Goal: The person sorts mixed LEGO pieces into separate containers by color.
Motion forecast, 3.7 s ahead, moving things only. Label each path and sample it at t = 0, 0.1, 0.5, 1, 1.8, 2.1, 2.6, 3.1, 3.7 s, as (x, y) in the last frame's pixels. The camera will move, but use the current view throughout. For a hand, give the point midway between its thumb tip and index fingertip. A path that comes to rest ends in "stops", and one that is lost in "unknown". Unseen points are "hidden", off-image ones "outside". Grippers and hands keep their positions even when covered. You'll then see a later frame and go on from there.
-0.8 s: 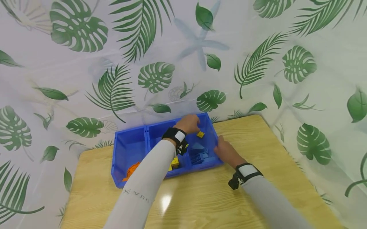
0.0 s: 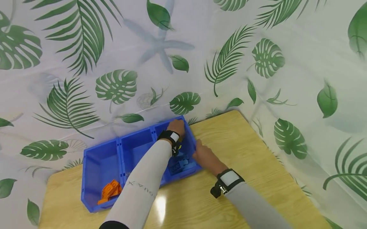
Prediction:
left hand: (187, 128) (188, 128) (188, 129) (188, 133) (154, 150) (151, 161) (151, 168) (154, 168) unknown

